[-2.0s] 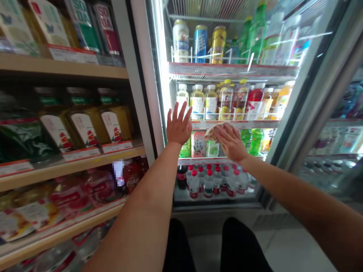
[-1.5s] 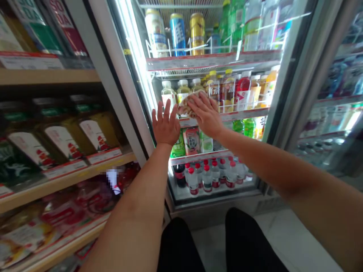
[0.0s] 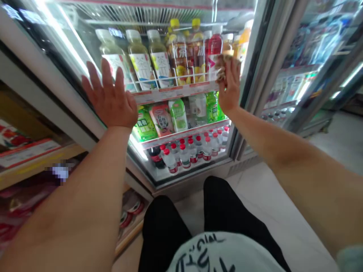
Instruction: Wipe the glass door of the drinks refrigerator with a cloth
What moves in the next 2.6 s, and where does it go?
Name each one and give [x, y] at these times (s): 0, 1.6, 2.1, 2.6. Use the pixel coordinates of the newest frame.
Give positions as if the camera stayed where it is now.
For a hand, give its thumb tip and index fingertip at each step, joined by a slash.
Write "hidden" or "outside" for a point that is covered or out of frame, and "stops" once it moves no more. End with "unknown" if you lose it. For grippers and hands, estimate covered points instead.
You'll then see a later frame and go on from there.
crumpled beige patterned cloth: [222, 70] hidden [171, 92] [173, 88]
right hand: [224, 82]/[224, 64] [168, 93]/[161, 82] [173, 98]/[166, 86] [176, 94]/[170, 76]

